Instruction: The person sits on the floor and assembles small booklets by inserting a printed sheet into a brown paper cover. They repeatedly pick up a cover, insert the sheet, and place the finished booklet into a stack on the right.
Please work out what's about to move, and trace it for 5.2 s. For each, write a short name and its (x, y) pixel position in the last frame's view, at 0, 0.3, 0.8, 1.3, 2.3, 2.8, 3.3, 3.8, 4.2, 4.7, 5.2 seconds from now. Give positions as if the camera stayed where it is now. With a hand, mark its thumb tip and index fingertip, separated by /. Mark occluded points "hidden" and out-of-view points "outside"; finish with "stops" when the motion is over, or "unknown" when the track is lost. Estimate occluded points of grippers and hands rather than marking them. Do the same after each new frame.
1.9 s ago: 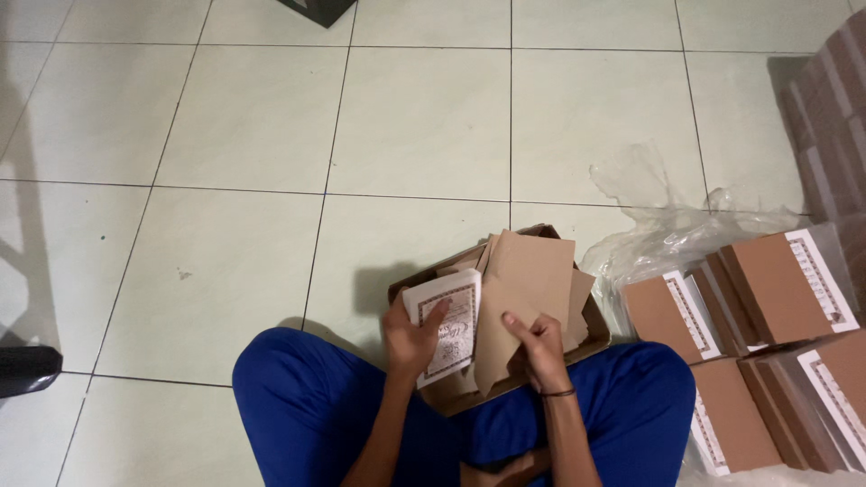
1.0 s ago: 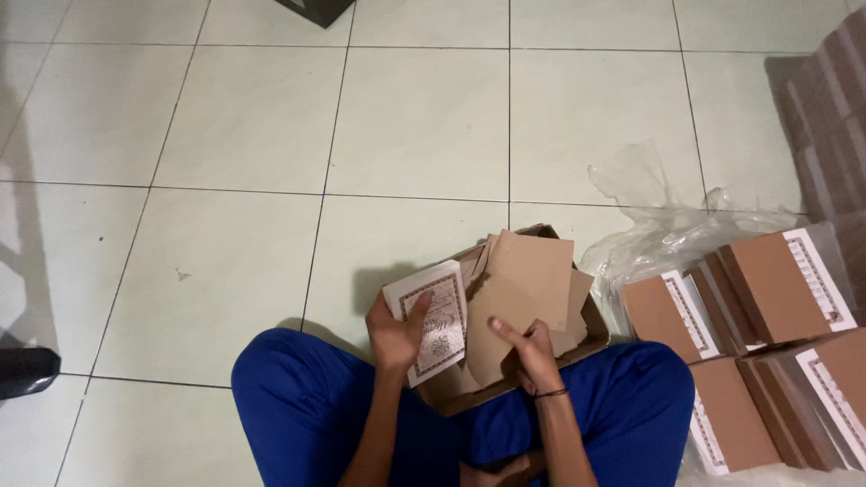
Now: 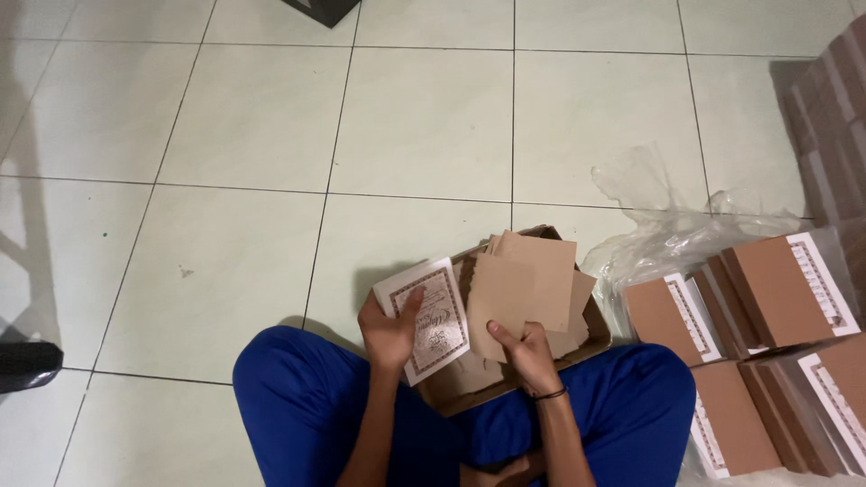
white booklet with ornate printed border: (425, 318) (423, 314) (411, 314) (409, 314) (422, 312) (502, 361) (726, 477) outside outside hidden hidden
brown paper cover with torn edge: (502, 306) (506, 299) (508, 293) (515, 287) (530, 285) (530, 285) (530, 285) (530, 285) (530, 285) (530, 285) hidden
white booklet with bordered Arabic text: (796, 288) (796, 288) (796, 288) (796, 288) (796, 288) (796, 288) (796, 288) (796, 288) (796, 288) (825, 283) (530, 284)
brown paper cover: (781, 291) (781, 291) (781, 291) (781, 291) (781, 291) (781, 291) (781, 291) (781, 291) (781, 291) (808, 280) (525, 290)
left hand: (424, 297)/(410, 297) (421, 296)/(405, 297) (411, 297)/(397, 300) (411, 298)/(395, 303) (410, 305)/(397, 301) (492, 348)/(476, 343) (645, 441)/(651, 408) (778, 438)/(808, 431) (726, 367)/(736, 356) (711, 351)/(717, 347) (540, 299)/(525, 297)
right hand: (489, 324)/(489, 331) (497, 320)/(494, 328) (483, 330)/(488, 327) (496, 314)/(493, 319) (477, 333)/(458, 327) (555, 330)/(542, 321) (684, 485)/(708, 467) unknown

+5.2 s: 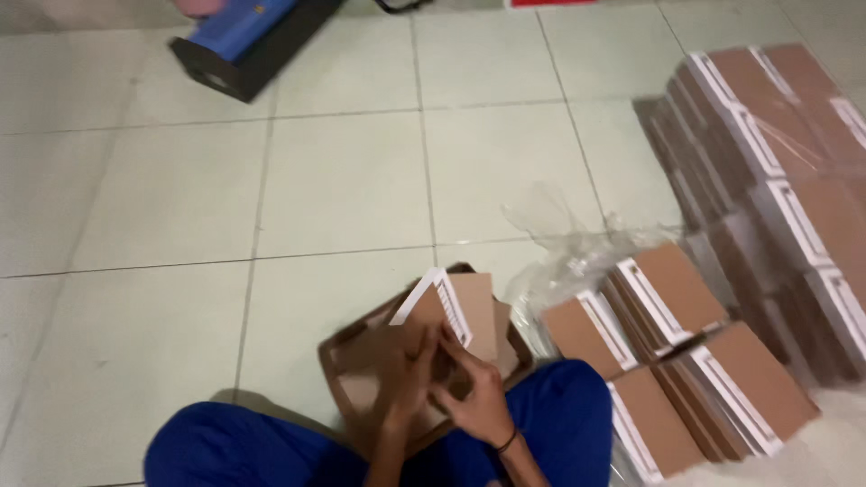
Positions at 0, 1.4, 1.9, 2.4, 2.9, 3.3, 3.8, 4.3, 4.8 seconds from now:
white booklet with bordered Arabic text: (430, 318) (385, 348) (387, 359) (384, 358) (351, 343) (381, 342) (417, 345) (397, 364) (398, 374)
brown paper cover: (425, 325) (405, 338) (439, 358) (432, 362) (378, 328) (388, 328) (402, 348) (420, 349) (445, 369)
left hand: (436, 332)/(431, 331) (380, 343)/(382, 333) (384, 353)/(372, 336) (382, 355)/(370, 340) (345, 346)/(331, 337) (336, 346)/(313, 338) (416, 380)/(407, 331) (397, 357)/(393, 345) (407, 364)/(398, 376)
right hand: (440, 383)/(446, 335) (396, 371)/(413, 331) (438, 339)/(432, 346) (418, 327)/(422, 333) (421, 336)/(404, 332) (416, 351)/(437, 355) (428, 373)/(426, 353) (417, 377)/(427, 333) (439, 347)/(456, 372)

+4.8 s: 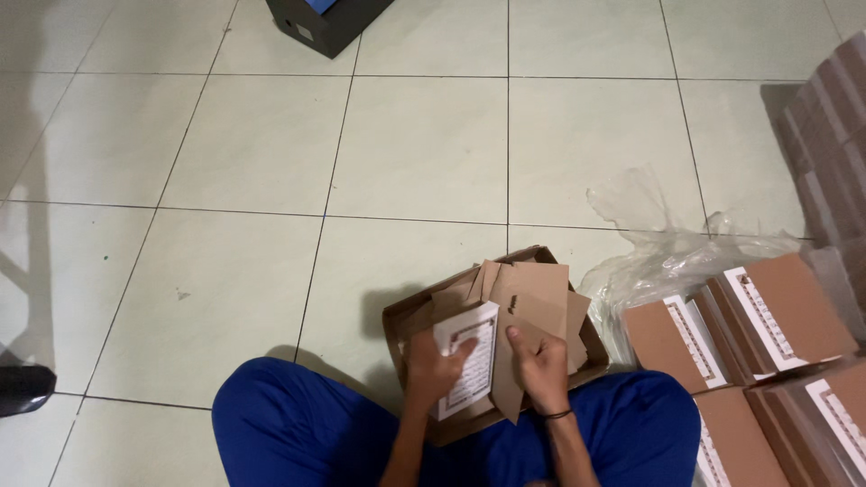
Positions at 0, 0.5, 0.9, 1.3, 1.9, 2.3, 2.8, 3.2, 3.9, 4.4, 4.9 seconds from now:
white booklet with bordered Arabic text: (465, 357) (447, 359) (445, 359) (443, 360) (443, 360) (443, 360) (440, 358) (439, 357) (439, 358) (447, 352) (445, 352)
left hand: (478, 349)/(467, 359) (452, 346)/(442, 337) (450, 345)/(440, 333) (444, 347)/(431, 340) (445, 347)/(436, 342) (445, 346)/(434, 338) (441, 344)/(433, 338) (443, 339)/(435, 334) (441, 341)/(433, 339) (449, 345)/(443, 339) (447, 340)/(440, 336)
right hand: (513, 337)/(530, 365) (496, 345)/(500, 339) (508, 335)/(506, 345) (510, 336)/(506, 332) (513, 337)/(508, 327) (513, 335)/(510, 323) (508, 334)/(503, 330) (499, 342)/(499, 349) (504, 342)/(499, 335) (510, 338)/(506, 338) (510, 338)/(507, 333)

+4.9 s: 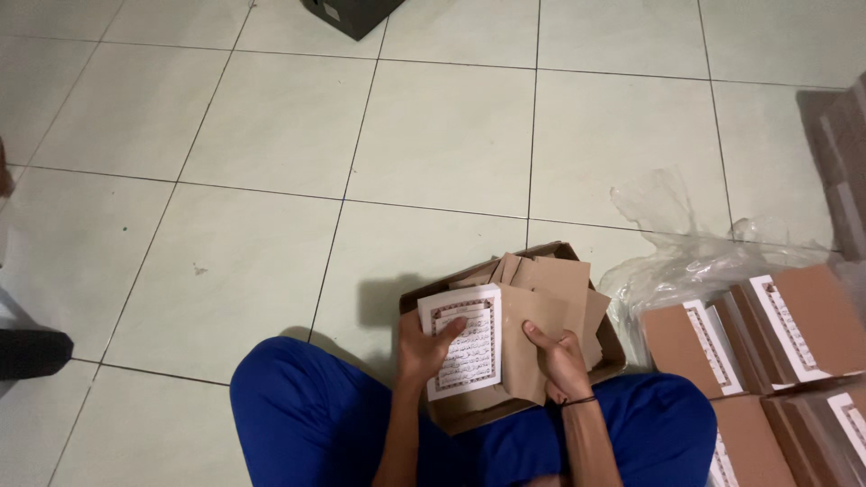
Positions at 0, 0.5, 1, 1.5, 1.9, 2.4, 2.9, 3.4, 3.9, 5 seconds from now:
white booklet with bordered Arabic text: (463, 341) (453, 336) (452, 335) (454, 337) (466, 332) (463, 327) (463, 322) (464, 321) (463, 323) (456, 317)
brown paper cover: (532, 341) (518, 326) (521, 323) (527, 320) (532, 317) (533, 312) (531, 307) (533, 306) (532, 307) (522, 290)
left hand: (465, 329)/(458, 324) (454, 320)/(449, 317) (450, 320)/(446, 316) (451, 323)/(447, 319) (474, 338)/(449, 313) (467, 330)/(447, 305) (464, 325)/(441, 301) (467, 323)/(447, 299) (465, 325)/(448, 305) (456, 317)/(437, 303)
right hand: (528, 331)/(524, 326) (515, 343)/(525, 357) (519, 338)/(513, 335) (519, 339)/(519, 341) (532, 333)/(540, 345) (519, 336)/(528, 346) (529, 322)/(524, 325) (529, 320)/(525, 321) (525, 323)/(524, 327) (521, 322)/(525, 320)

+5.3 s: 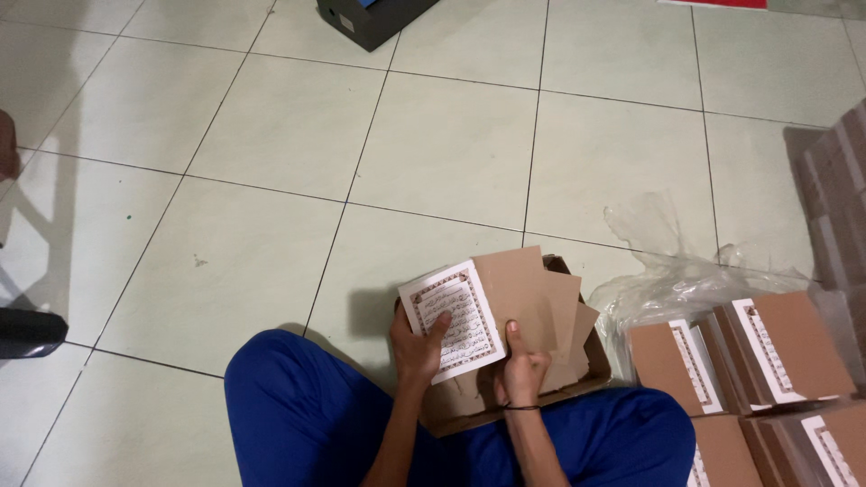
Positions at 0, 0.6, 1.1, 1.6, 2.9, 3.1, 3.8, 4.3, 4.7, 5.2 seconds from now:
white booklet with bordered Arabic text: (453, 321) (443, 315) (445, 316) (446, 317) (450, 320) (451, 320) (438, 314) (436, 313) (439, 314) (447, 319)
brown paper cover: (516, 300) (508, 291) (509, 294) (511, 293) (518, 299) (518, 300) (504, 284) (505, 282) (511, 287) (519, 299)
right hand: (512, 330)/(515, 327) (500, 334)/(500, 335) (504, 334)/(511, 326) (506, 333)/(508, 349) (506, 330)/(518, 323) (506, 331)/(520, 324) (501, 333)/(511, 357) (503, 335)/(515, 358) (501, 337)/(509, 355) (499, 332)/(515, 321)

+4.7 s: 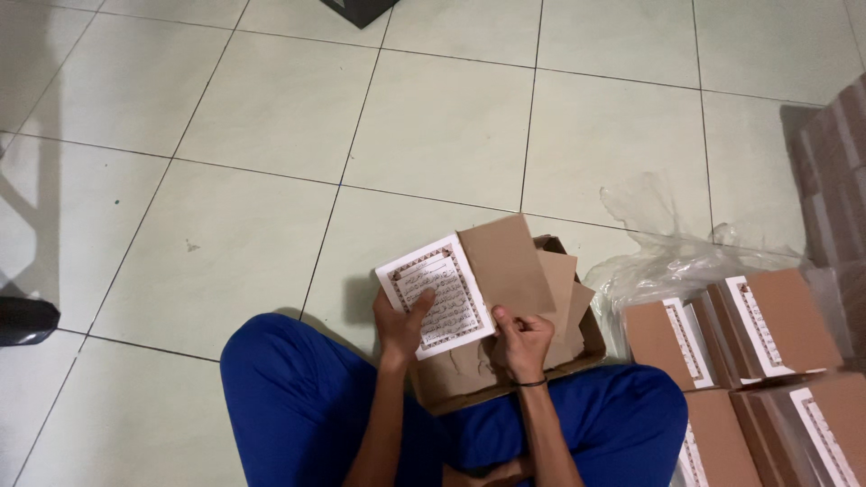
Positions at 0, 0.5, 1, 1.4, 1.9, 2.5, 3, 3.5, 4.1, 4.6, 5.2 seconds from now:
white booklet with bordered Arabic text: (436, 295) (443, 299) (448, 301) (450, 302) (452, 303) (449, 303) (451, 308) (459, 318) (466, 319) (468, 336) (459, 342)
brown paper cover: (507, 268) (515, 279) (521, 271) (525, 278) (529, 281) (524, 273) (526, 278) (543, 324) (540, 327) (530, 353) (530, 353)
left hand: (438, 300)/(419, 288) (446, 307)/(427, 294) (449, 310)/(431, 294) (452, 311)/(431, 292) (454, 315)/(433, 294) (449, 314)/(430, 295) (451, 316)/(436, 297) (458, 324)/(445, 303) (465, 326)/(455, 301) (467, 338)/(461, 308) (459, 350)/(459, 322)
right hand: (497, 317)/(505, 335) (496, 312)/(511, 301) (508, 308)/(511, 311) (504, 303)/(513, 301) (508, 304)/(522, 301) (507, 306)/(518, 296) (511, 311)/(523, 298) (533, 324)/(543, 314) (533, 320)/(539, 316) (502, 333)/(515, 307) (508, 340)/(514, 345)

